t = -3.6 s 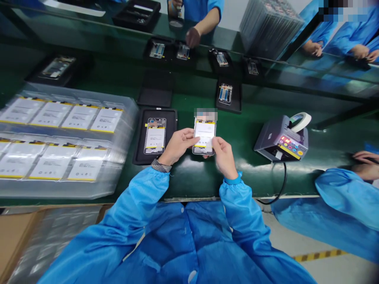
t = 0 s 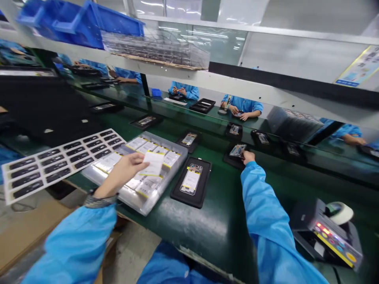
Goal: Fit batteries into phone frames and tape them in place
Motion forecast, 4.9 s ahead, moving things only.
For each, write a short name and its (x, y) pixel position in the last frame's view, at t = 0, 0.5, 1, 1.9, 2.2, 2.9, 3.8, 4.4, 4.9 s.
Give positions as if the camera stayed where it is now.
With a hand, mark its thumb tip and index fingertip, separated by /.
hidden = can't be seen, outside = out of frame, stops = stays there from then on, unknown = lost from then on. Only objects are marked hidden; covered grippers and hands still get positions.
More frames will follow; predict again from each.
open phone frame: (237, 151) (232, 181) (233, 184) (229, 193) (228, 196) (230, 198) (230, 201) (230, 202) (223, 199)
white battery with yellow edges: (153, 163) (230, 180) (232, 186) (228, 195) (228, 198) (229, 200) (229, 204) (228, 205) (223, 200)
left hand: (155, 164)/(147, 162) (232, 182)/(226, 178) (231, 186)/(225, 182) (235, 189)/(230, 190) (234, 191)/(230, 191) (234, 193)/(231, 193) (236, 193)/(229, 198) (238, 195)/(230, 199) (230, 190)/(226, 192)
right hand: (241, 145)/(241, 147) (239, 187)/(234, 186) (236, 191)/(233, 191) (232, 192)/(230, 193) (237, 191)/(238, 191) (237, 193)/(237, 193) (237, 192)/(237, 195) (235, 192)/(235, 195) (330, 253)/(328, 262)

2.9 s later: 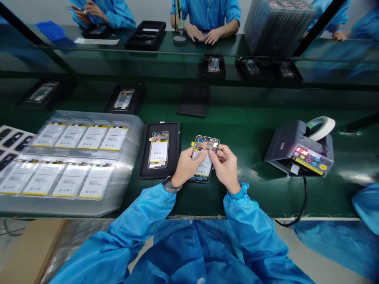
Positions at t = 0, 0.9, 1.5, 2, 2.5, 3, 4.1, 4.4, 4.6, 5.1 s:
small strip of tape: hidden hidden hidden (287, 180) (281, 181) (293, 176) (211, 169) (210, 169) (210, 169) hidden
right hand: (209, 152)/(211, 150) (209, 151)/(212, 152) (207, 151)/(210, 153) (303, 171)/(300, 177) (296, 167)/(296, 174) (299, 170)/(297, 175) (212, 167)/(214, 170) (211, 167)/(214, 170) (210, 167)/(214, 170) (208, 169)/(216, 161)

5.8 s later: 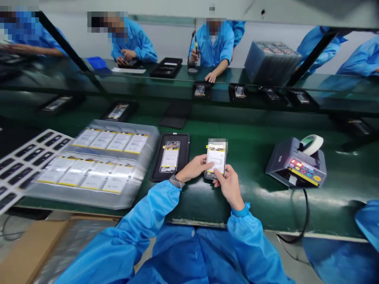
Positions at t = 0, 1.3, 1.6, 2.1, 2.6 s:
open phone frame: (216, 159) (172, 111) (210, 136) (213, 156) (214, 157)
white battery with yellow edges: (216, 161) (171, 113) (209, 139) (212, 160) (213, 161)
left hand: (216, 165)/(217, 160) (175, 102)/(172, 106) (207, 131)/(203, 129) (215, 151)/(207, 156) (214, 156)/(206, 160)
right hand: (214, 169)/(218, 171) (213, 158)/(213, 162) (224, 142)/(224, 141) (217, 154)/(219, 153) (217, 158)/(219, 158)

